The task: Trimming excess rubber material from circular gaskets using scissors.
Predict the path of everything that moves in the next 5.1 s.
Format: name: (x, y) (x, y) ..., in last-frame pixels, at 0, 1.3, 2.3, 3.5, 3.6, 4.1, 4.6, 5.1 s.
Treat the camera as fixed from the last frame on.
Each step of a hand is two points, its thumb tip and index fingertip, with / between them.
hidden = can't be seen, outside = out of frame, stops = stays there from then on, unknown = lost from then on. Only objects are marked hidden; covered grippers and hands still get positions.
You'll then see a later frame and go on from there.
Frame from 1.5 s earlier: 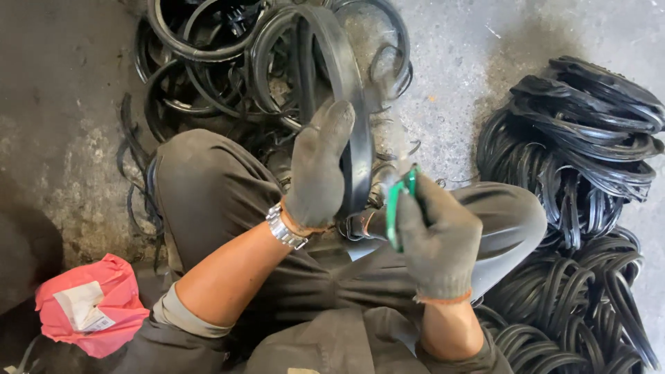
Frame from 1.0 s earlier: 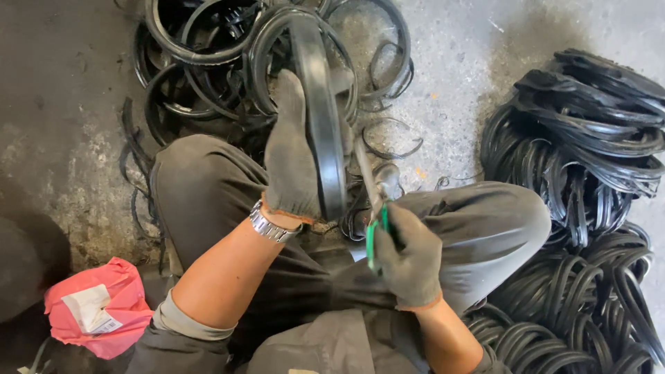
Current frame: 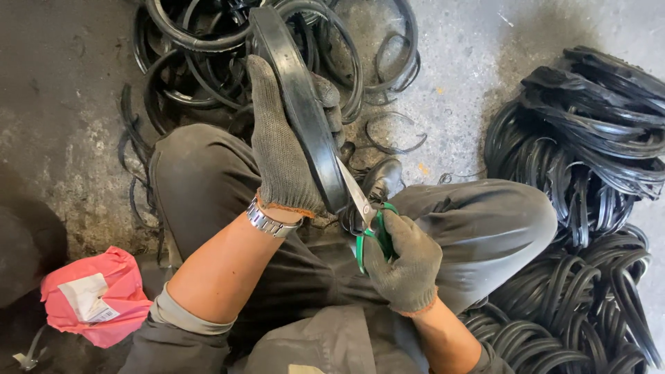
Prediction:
green-handled scissors: (367, 214) (367, 218) (365, 208) (370, 222) (367, 224) (361, 217) (380, 203) (369, 221)
black rubber gasket: (299, 110) (305, 110) (304, 102) (314, 104) (307, 104) (306, 115) (321, 111) (312, 109)
left hand: (251, 62)/(321, 96) (264, 69)/(331, 102) (272, 77)/(329, 100) (279, 65)/(330, 86) (272, 68)/(325, 88) (261, 68)/(318, 90) (291, 80)/(335, 95) (280, 74)/(328, 95)
right hand: (365, 236)/(377, 214) (366, 242)/(382, 217) (361, 238)/(375, 214) (371, 247)/(383, 222) (368, 249)/(381, 225) (355, 242)/(377, 224) (381, 224)/(388, 207) (368, 247)/(383, 223)

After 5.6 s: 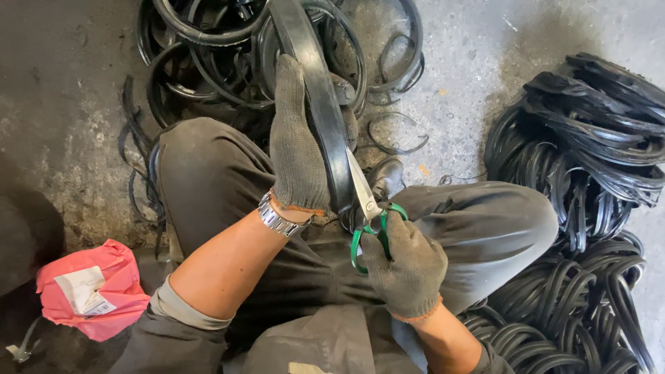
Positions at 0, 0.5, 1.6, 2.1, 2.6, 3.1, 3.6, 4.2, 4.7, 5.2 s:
green-handled scissors: (370, 210) (378, 195) (375, 210) (389, 181) (363, 208) (373, 215) (364, 219) (365, 202) (364, 222) (359, 214)
black rubber gasket: (317, 104) (336, 101) (334, 98) (340, 86) (337, 124) (315, 111) (313, 112) (319, 109) (313, 109) (305, 104)
left hand: (287, 78)/(331, 94) (307, 84)/(356, 106) (320, 93)/(355, 112) (338, 108)/(362, 126) (299, 75)/(350, 117) (283, 61)/(337, 87) (281, 66)/(330, 83) (292, 77)/(330, 92) (273, 65)/(337, 91) (271, 73)/(318, 87)
right hand: (365, 239)/(385, 215) (374, 222)/(389, 203) (368, 236)/(389, 219) (383, 206)/(401, 186) (351, 227)/(365, 193) (378, 235)/(386, 209) (362, 244)/(379, 221) (364, 226)/(375, 209) (362, 246)/(379, 220) (352, 241)/(370, 225)

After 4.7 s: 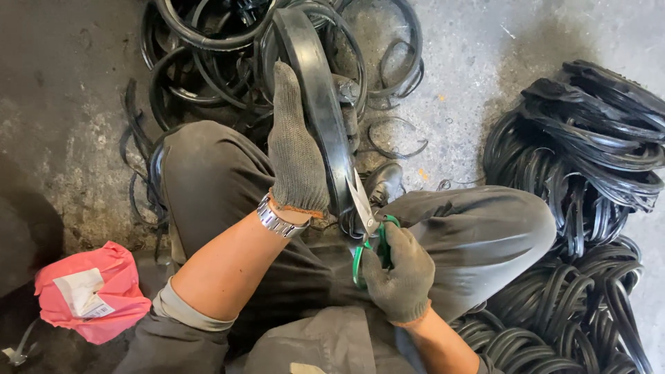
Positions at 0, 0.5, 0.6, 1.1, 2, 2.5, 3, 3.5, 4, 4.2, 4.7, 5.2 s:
green-handled scissors: (369, 224) (364, 216) (364, 215) (392, 191) (386, 199) (374, 198) (422, 164) (374, 163) (342, 180) (328, 188) (413, 145) (489, 153)
black rubber gasket: (319, 112) (310, 107) (309, 106) (333, 111) (329, 110) (328, 108) (356, 65) (336, 136) (274, 130) (256, 124) (304, 115) (358, 96)
left hand: (280, 69)/(342, 94) (278, 77)/(323, 90) (278, 80)/(323, 91) (306, 89)/(349, 92) (309, 97)/(352, 107) (303, 93)/(349, 107) (384, 188)/(393, 172) (323, 131)/(373, 96) (221, 86)/(253, 53) (194, 74)/(226, 49) (174, 58)/(215, 48) (205, 54)/(266, 79)
right hand: (367, 248)/(383, 222) (356, 243)/(375, 227) (357, 242)/(374, 226) (392, 211)/(392, 193) (382, 221)/(393, 197) (372, 220)/(385, 198) (417, 173)/(403, 165) (360, 189)/(362, 166) (324, 155)/(303, 164) (326, 152)/(307, 162) (422, 134)/(396, 142) (471, 159)/(467, 141)

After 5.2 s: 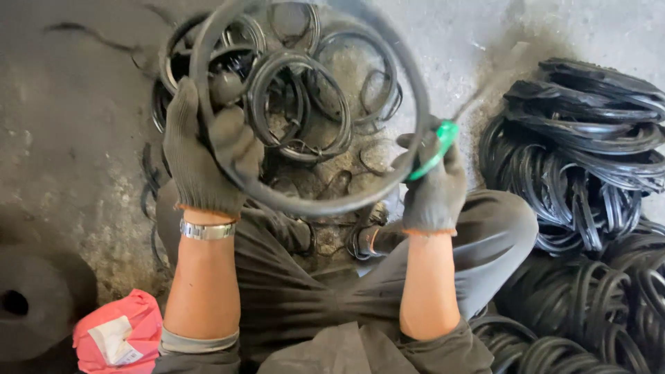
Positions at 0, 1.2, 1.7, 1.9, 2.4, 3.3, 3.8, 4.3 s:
green-handled scissors: (449, 130) (487, 122) (479, 119) (478, 120) (466, 123) (477, 136) (492, 143) (515, 144)
black rubber gasket: (310, 99) (352, 91) (356, 84) (354, 82) (331, 80) (358, 104) (388, 114) (395, 126)
left hand: (180, 86)/(227, 96) (171, 89)/(251, 106) (176, 81)/(261, 91) (177, 79)/(261, 93) (189, 83)/(244, 91) (249, 97)/(224, 78) (349, 170)/(337, 137) (398, 220)/(401, 170)
right hand: (430, 137)/(430, 125) (470, 141)/(448, 122) (468, 138)/(447, 120) (464, 141)/(444, 122) (434, 144)/(431, 135) (427, 136)/(453, 149) (476, 137)/(468, 136) (464, 160)/(453, 132)

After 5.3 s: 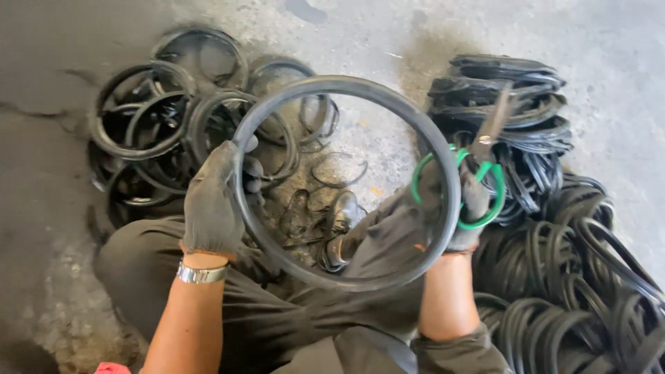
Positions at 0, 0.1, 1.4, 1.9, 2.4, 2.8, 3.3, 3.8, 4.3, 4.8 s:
green-handled scissors: (479, 153) (480, 147) (465, 140) outside outside (571, 216) (371, 146) (349, 145) (344, 146) (457, 111)
black rubber gasket: (345, 183) (339, 173) (320, 137) (583, 247) (611, 294) hidden hidden hidden hidden hidden
black rubber gasket with ragged edges: (244, 139) (244, 139) (244, 139) (244, 139) (244, 139) (244, 139) (244, 139) (227, 142) (154, 59) (283, 107)
left hand: (225, 148)/(254, 144) (217, 151)/(237, 140) (192, 98)/(211, 89) unknown
right hand: (468, 175)/(449, 161) (465, 168)/(441, 159) (437, 144)/(427, 141) outside outside (557, 208)/(541, 210) (353, 160)/(365, 158) (333, 164)/(352, 153) (326, 155)/(336, 157) (442, 119)/(405, 121)

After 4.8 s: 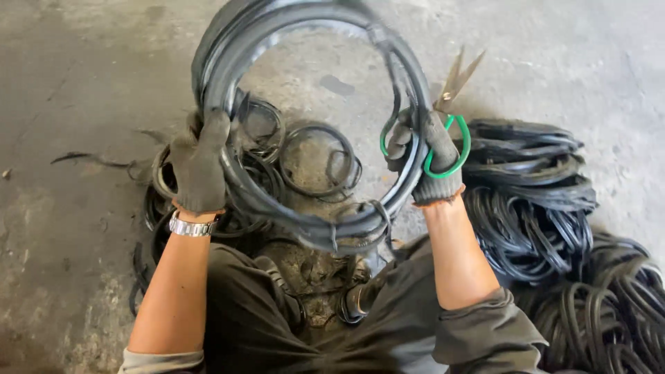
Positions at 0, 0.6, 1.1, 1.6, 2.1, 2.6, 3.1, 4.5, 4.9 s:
green-handled scissors: (441, 112) (426, 138) (437, 143) (464, 141) (446, 128) (546, 150) (446, 134) (357, 191) (359, 176)
black rubber gasket with ragged edges: (315, 119) (315, 143) (308, 172) (360, 170) (355, 182) (471, 88) (368, 137) (335, 185) (341, 184)
left hand: (218, 125)/(228, 127) (240, 147)/(249, 161) (107, 144)/(130, 163) (231, 153)/(203, 131) (196, 148)/(206, 150) (217, 180)/(210, 188) (352, 211)/(341, 175) (344, 212)/(320, 158) (339, 208)/(314, 177)
right hand: (429, 118)/(404, 124) (396, 142)/(389, 145) (416, 158)/(415, 150) (432, 170)/(434, 143) (434, 148)/(431, 160) (573, 153)/(537, 159) (456, 134)/(420, 155) (337, 223)/(338, 201) (340, 195)/(345, 195)

